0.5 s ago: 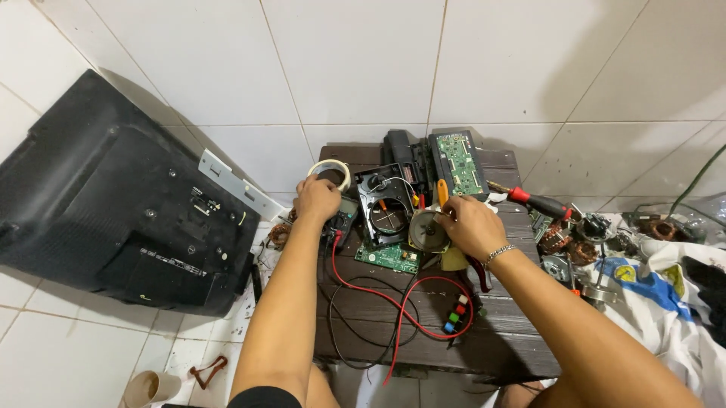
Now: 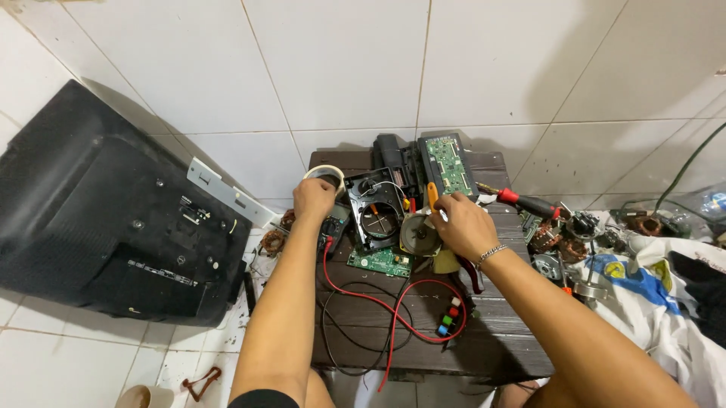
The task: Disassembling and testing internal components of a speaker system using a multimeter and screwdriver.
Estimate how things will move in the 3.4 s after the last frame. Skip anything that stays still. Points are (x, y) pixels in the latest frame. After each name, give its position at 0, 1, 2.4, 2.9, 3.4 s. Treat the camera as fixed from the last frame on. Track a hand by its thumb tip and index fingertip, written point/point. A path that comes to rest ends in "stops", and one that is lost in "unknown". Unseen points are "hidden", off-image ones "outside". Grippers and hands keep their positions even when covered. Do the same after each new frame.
roll of cream masking tape: (324, 180) (417, 155) (426, 166) (432, 176) (411, 171)
left hand: (326, 189)/(331, 189) (412, 163)/(411, 154) (434, 190)/(437, 167) (431, 198)/(429, 188) (430, 183)/(419, 176)
right hand: (432, 216)/(437, 211) (435, 178)/(435, 156) (445, 174)/(456, 155) (455, 172)/(458, 173) (455, 174)/(459, 172)

